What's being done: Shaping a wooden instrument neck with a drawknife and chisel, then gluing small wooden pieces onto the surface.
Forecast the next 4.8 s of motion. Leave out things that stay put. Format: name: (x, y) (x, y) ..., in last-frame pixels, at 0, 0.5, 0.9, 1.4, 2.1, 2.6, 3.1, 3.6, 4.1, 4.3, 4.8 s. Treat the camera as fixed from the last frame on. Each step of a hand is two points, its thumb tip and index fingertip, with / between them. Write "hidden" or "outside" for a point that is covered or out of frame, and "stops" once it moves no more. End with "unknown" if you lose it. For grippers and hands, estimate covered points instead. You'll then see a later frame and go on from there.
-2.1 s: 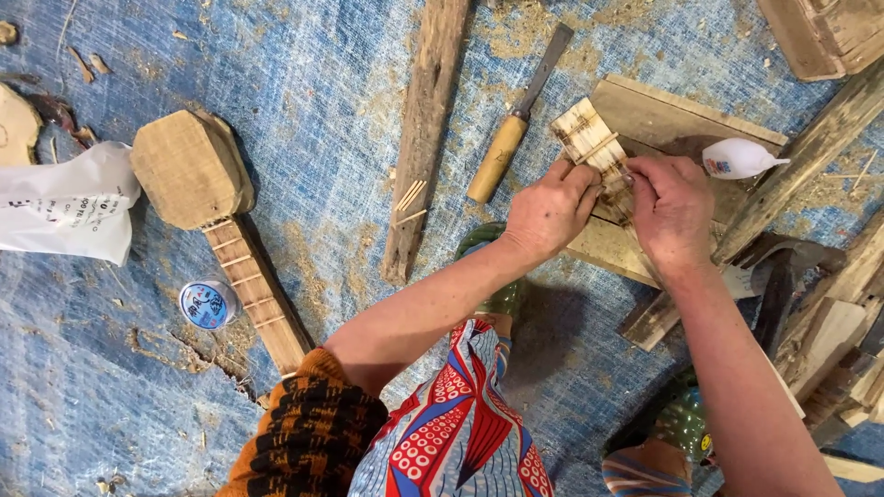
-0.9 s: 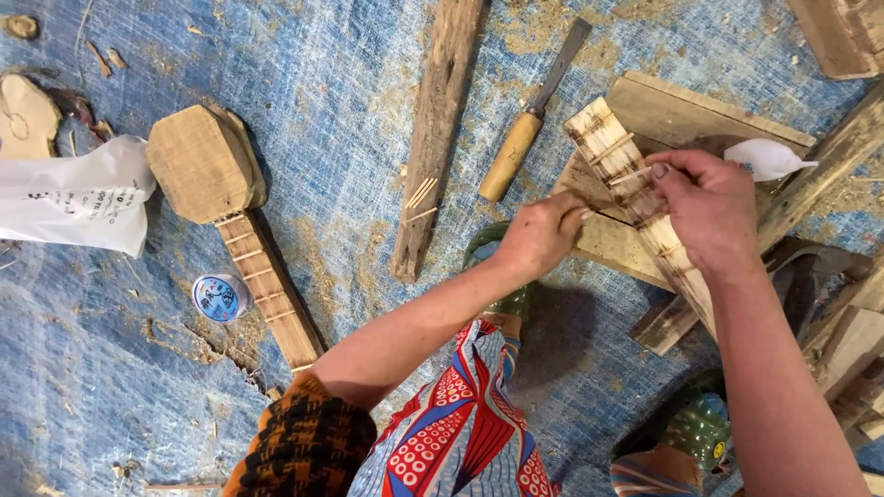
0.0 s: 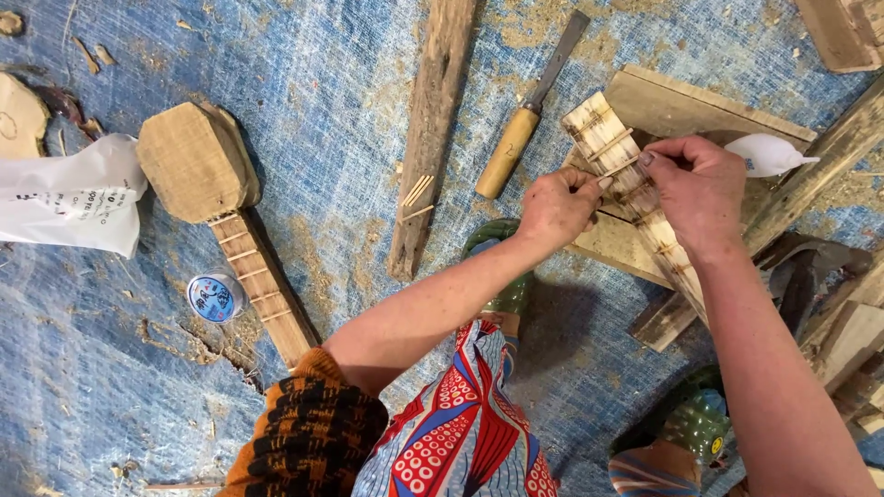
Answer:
left hand: (599, 189)/(599, 199) (607, 188)/(599, 198) (603, 183)/(595, 194) (605, 180)/(597, 194) (603, 179)/(592, 196) (603, 180)/(592, 196) (563, 180)/(567, 177) (588, 215)/(609, 173) (591, 210)/(605, 174) (585, 211)/(607, 171) (595, 208)/(604, 171)
right hand: (648, 162)/(649, 151) (646, 163)/(648, 150) (651, 156)/(650, 139) (639, 159)/(642, 147) (674, 163)/(669, 139) (633, 174)/(649, 152) (617, 170)/(646, 156) (618, 170)/(645, 157) (624, 169)/(645, 156) (628, 170)/(645, 157) (632, 163)/(645, 159)

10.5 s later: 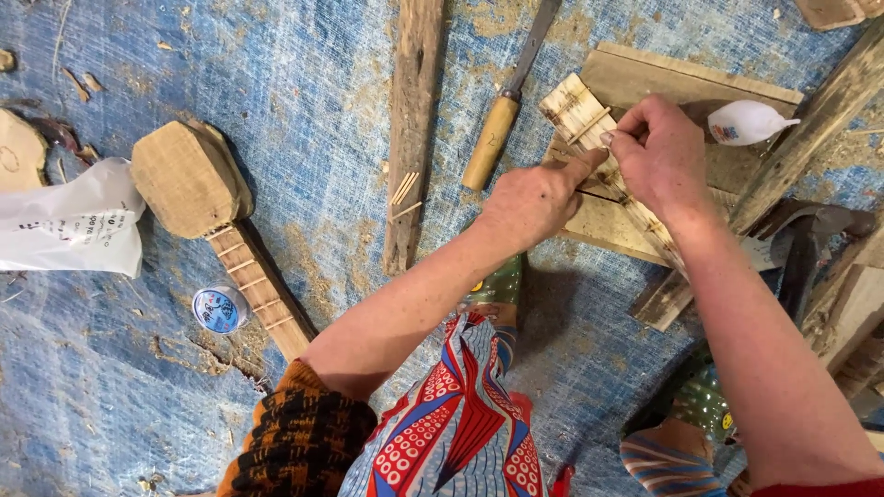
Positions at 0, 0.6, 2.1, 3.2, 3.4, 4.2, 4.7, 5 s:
thin wooden fret stick: (590, 126) (590, 126) (582, 114) (648, 219) (651, 221) (738, 253) (620, 165) (589, 125)
left hand: (570, 187)/(597, 145) (581, 168)/(592, 141) (562, 97)/(546, 118) (584, 222)/(570, 193) (575, 212)/(569, 192) (714, 286)/(718, 266) (593, 188)/(599, 184) (546, 153)/(551, 158)
right hand: (618, 139)/(625, 139) (633, 132)/(631, 126) (586, 118)/(596, 126) (678, 228)/(673, 216) (680, 228)/(667, 214) (762, 262)/(740, 234) (653, 157)/(644, 152) (616, 110)/(613, 103)

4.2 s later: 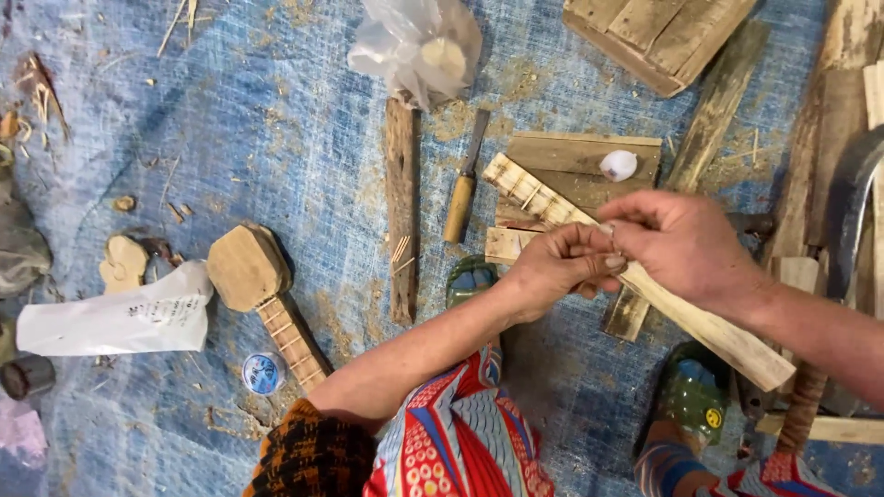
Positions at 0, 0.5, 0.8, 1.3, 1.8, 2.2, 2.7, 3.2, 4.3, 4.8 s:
thin wooden fret stick: (608, 232) (529, 193) (505, 171) (509, 175) (507, 176) (507, 174) (508, 171) (629, 258) (750, 271) (784, 317)
curved dark knife with wrapped handle: (845, 242) (845, 242) (845, 242) (845, 242) (845, 242) (845, 242) (845, 242) (845, 242) (867, 269) (883, 315)
left hand: (610, 264)/(614, 250) (524, 215)/(529, 212) (493, 199)/(499, 203) (502, 199)/(506, 204) (499, 196)/(503, 205) (496, 195)/(501, 204) (479, 182)/(482, 176) (595, 277)/(597, 252) (708, 279)/(718, 258) (733, 318)/(745, 297)
right hand: (617, 232)/(605, 219) (552, 184)/(547, 182) (527, 160)/(525, 155) (527, 163)/(525, 156) (529, 165)/(527, 160) (528, 166)/(528, 163) (530, 164)/(530, 162) (646, 253)/(626, 238) (848, 285)/outside (882, 416)/outside

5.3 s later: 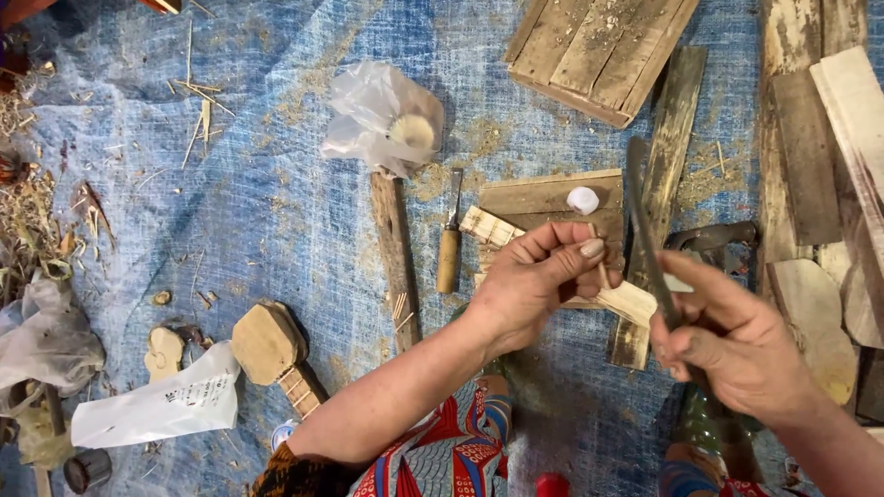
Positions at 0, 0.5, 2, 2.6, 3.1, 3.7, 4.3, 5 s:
thin wooden fret stick: (598, 254) (631, 261) (636, 285) (644, 291) (642, 289) (633, 280) (630, 272) (639, 284)
curved dark knife with wrapped handle: (652, 269) (625, 299) (619, 302) (622, 308) (620, 301) (620, 296) (619, 301) (625, 295)
left hand: (588, 253)/(597, 240) (623, 254)/(635, 234) (623, 284)/(632, 253) (634, 294)/(646, 268) (625, 290)/(644, 269) (619, 272)/(633, 248) (622, 279)/(631, 245) (622, 285)/(633, 255)
right hand: (675, 338)/(658, 252) (661, 379)/(652, 279) (647, 389)/(647, 324) (648, 397)/(651, 330) (647, 390)/(645, 304) (645, 386)/(646, 287) (648, 391)/(645, 307) (654, 381)/(653, 319)

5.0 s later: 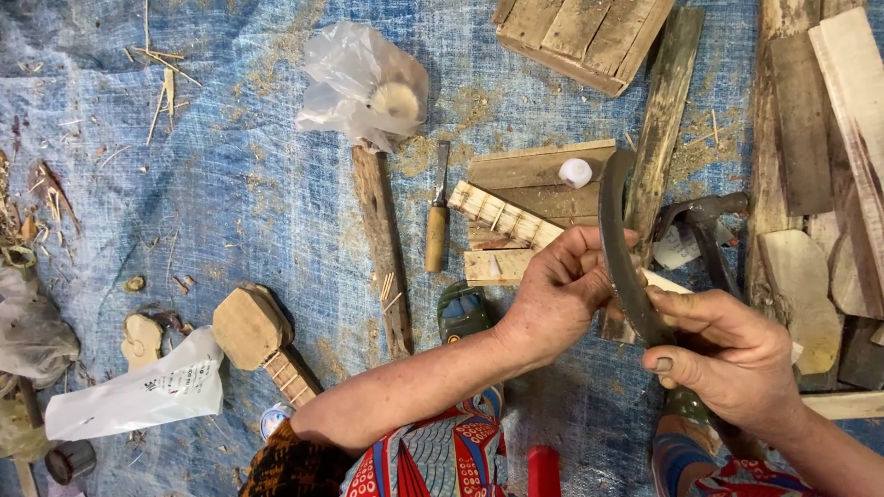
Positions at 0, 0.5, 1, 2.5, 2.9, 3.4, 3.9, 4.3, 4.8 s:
thin wooden fret stick: (639, 269) (645, 278) (615, 251) hidden hidden hidden hidden hidden hidden
curved dark knife with wrapped handle: (626, 284) (666, 273) hidden (660, 291) (658, 304) (664, 300) (657, 287) (652, 283) (659, 261)
left hand: (621, 270)/(633, 238) (634, 274)/(642, 248) (607, 256)/(616, 218) (649, 304)/(659, 298) (649, 325)/(641, 324) (650, 332)/(633, 341) (644, 322)/(645, 310) (650, 321)/(628, 328) (645, 299)/(667, 289)
right hand: (654, 369)/(653, 304) (686, 354)/(692, 295) unknown

